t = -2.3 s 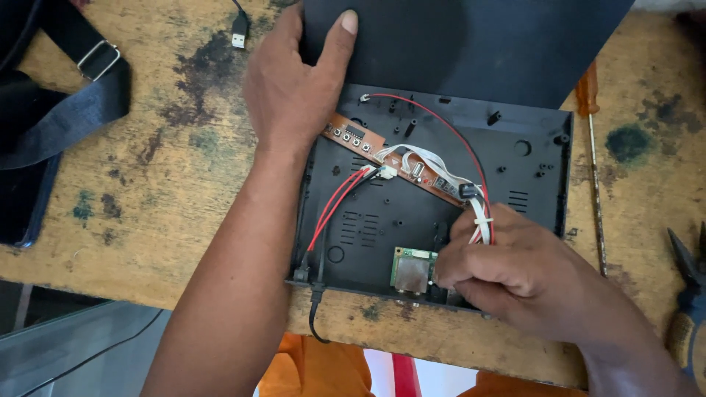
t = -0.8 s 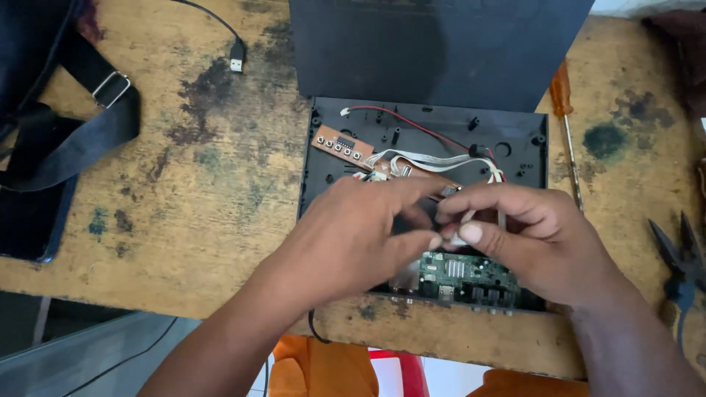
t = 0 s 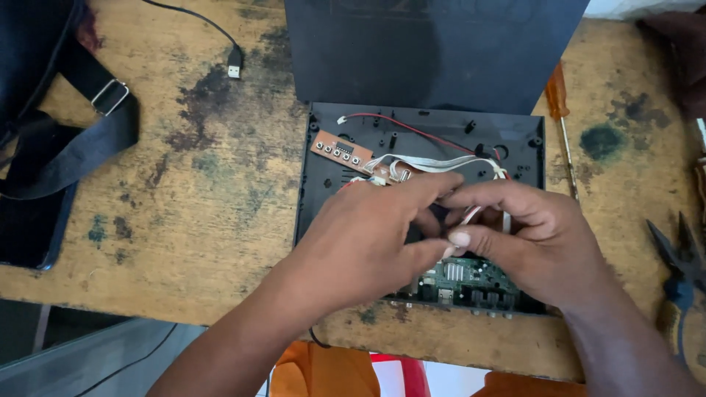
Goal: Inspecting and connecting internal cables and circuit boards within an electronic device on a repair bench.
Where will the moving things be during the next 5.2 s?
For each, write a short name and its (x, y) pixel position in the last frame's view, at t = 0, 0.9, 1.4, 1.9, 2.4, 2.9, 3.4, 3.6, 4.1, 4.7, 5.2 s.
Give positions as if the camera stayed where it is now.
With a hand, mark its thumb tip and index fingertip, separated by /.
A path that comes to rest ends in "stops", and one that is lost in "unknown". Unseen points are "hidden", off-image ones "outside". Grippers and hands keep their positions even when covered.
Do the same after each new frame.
bundle of white ribbon cables and red wires: (500, 174) (475, 182) (466, 183) (475, 177) (484, 172) (481, 181) stops
left hand: (442, 247)/(458, 203) (386, 226)/(439, 171) (394, 229)/(433, 188) (384, 232)/(425, 203) (398, 227)/(424, 196) (395, 231)/(425, 203) (398, 230)/(426, 204) stops
right hand: (456, 238)/(450, 203) (439, 254)/(428, 215) (431, 254)/(417, 213) (445, 241)/(431, 213) (457, 238)/(437, 204) (464, 255)/(436, 213) (464, 252)/(438, 218) (467, 254)/(440, 225) (458, 253)/(440, 235) (457, 254)/(443, 233) (455, 249)/(442, 229)

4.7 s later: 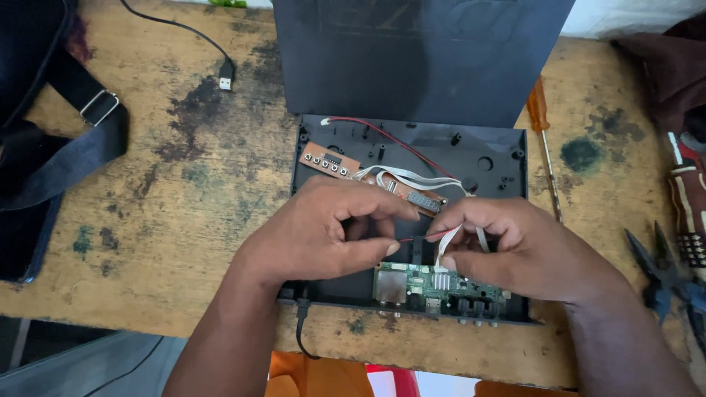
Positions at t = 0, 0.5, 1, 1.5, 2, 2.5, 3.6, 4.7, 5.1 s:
bundle of white ribbon cables and red wires: (467, 193) (468, 191) (467, 191) (461, 188) (461, 180) (474, 174) (478, 148) (484, 158) (486, 145)
long brown circuit board with buttons: (374, 180) (374, 180) (374, 180) (374, 180) (374, 180) (377, 184) (378, 181) (363, 167) (381, 174)
left hand: (386, 243)/(413, 218) (388, 242)/(414, 215) (389, 246)/(418, 221) (391, 240)/(417, 213) (385, 236)/(408, 205) (362, 182)/(361, 164) (358, 185)/(362, 159) (488, 234)/(448, 241) (345, 85)/(345, 78)
right hand: (443, 262)/(430, 242) (442, 258)/(429, 238) (439, 265)/(432, 245) (473, 225)/(426, 194) (475, 233)/(449, 185) (482, 216)/(460, 196) (489, 192)/(483, 156) (476, 193)/(489, 175) (504, 171)/(507, 113)

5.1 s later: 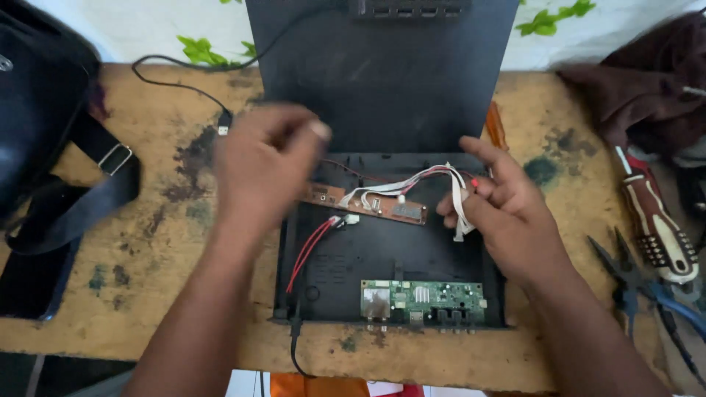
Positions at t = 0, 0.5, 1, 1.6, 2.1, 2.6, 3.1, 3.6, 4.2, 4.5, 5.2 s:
bundle of white ribbon cables and red wires: (448, 170) (439, 173) (421, 180) (423, 190) (423, 189) (422, 183) (424, 186) (425, 193) (429, 201) (432, 209) (435, 212)
long brown circuit board with buttons: (355, 202) (361, 202) (317, 191) (376, 204) (381, 206) (384, 207) (297, 194) (297, 196) (350, 202) stops
left hand: (318, 129)/(318, 123) (387, 197)/(373, 187) (401, 233)/(414, 160) (389, 226)/(384, 216) (390, 225)/(379, 218) (390, 228)/(388, 218) (389, 230)/(388, 217) (390, 238)/(375, 229) (394, 246)/(389, 234) (394, 254)/(413, 222) (392, 248)/(406, 240)
right hand: (464, 191)/(464, 141) (439, 210)/(446, 160) (415, 226)/(429, 167) (441, 242)/(439, 212) (440, 267)/(429, 256) (434, 249)/(431, 245) (430, 271)/(424, 248) (426, 273)/(425, 255) (449, 276)/(440, 264) (454, 283)/(448, 277) (456, 286)/(452, 284)

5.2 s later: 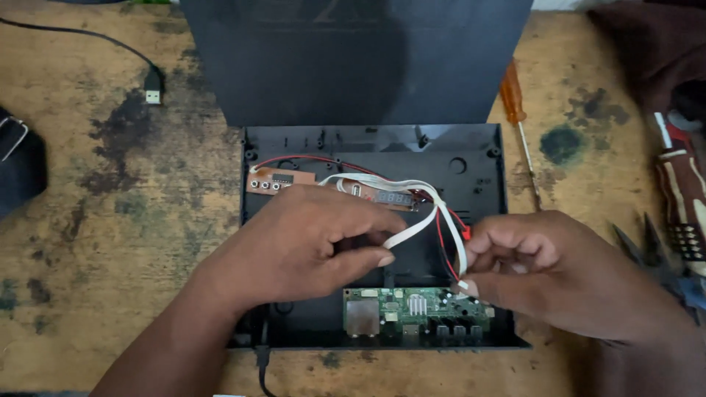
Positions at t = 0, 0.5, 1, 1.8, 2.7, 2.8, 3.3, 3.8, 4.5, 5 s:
bundle of white ribbon cables and red wires: (438, 202) (437, 200) (434, 202) (427, 211) (419, 214) (418, 215) (421, 215) (413, 216) (426, 203) (424, 199)
left hand: (386, 254)/(403, 243) (385, 255)/(397, 243) (381, 261)/(400, 246) (357, 275)/(405, 256) (351, 281)/(380, 269) (356, 285)/(383, 267) (359, 288)/(391, 253) (355, 284)/(353, 280) (354, 274)/(397, 237) (368, 278)/(395, 230)
right hand: (460, 288)/(455, 286) (454, 291)/(451, 288) (428, 284)/(416, 280) (409, 282)/(409, 287) (411, 277)/(406, 276) (406, 280)/(402, 281) (408, 279)/(405, 279) (403, 281)/(392, 276) (417, 269)/(403, 259) (402, 281)/(393, 266)

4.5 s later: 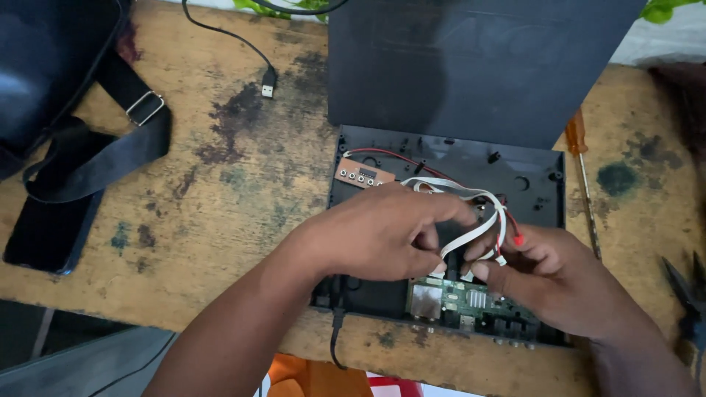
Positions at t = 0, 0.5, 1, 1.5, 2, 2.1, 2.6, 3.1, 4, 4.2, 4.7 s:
bundle of white ribbon cables and red wires: (499, 208) (499, 204) (497, 210) (496, 207) (479, 211) (479, 211) (479, 220) (484, 214) (480, 207) (489, 211) (487, 203)
left hand: (432, 258)/(472, 233) (444, 263)/(472, 225) (438, 244)/(470, 217) (359, 157)/(356, 164) (339, 217)/(334, 183) stops
right hand: (477, 269)/(463, 259) (464, 276)/(455, 263) (464, 277)/(444, 258) (456, 278)/(451, 271) (441, 281)/(435, 271) (440, 278)/(437, 270) (445, 286)/(441, 276) (445, 278)/(440, 267) (437, 271)/(438, 269) (452, 280)/(437, 265) (456, 267)/(440, 257)

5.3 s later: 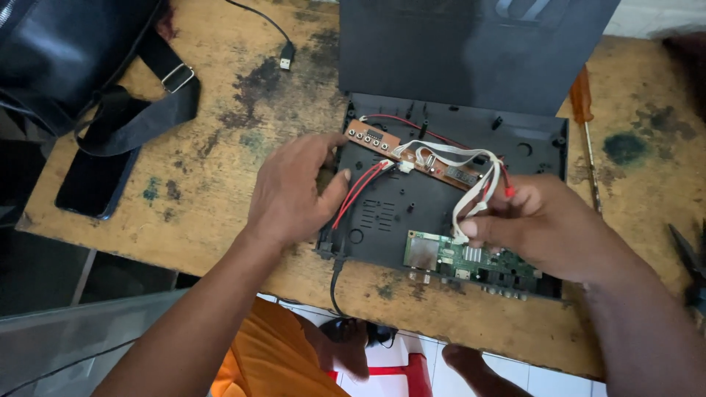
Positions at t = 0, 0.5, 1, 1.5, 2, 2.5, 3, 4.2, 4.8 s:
bundle of white ribbon cables and red wires: (493, 163) (492, 169) (500, 166) (507, 170) (502, 165) (483, 185) (482, 181) (481, 179) (490, 174)
right hand: (465, 231)/(456, 221) (466, 235)/(459, 236) (476, 227)/(459, 208) (514, 209)/(517, 167) (508, 208)/(494, 192) (491, 235)/(472, 223) (481, 234)/(474, 217) (468, 236)/(459, 231) (485, 231)/(458, 235)

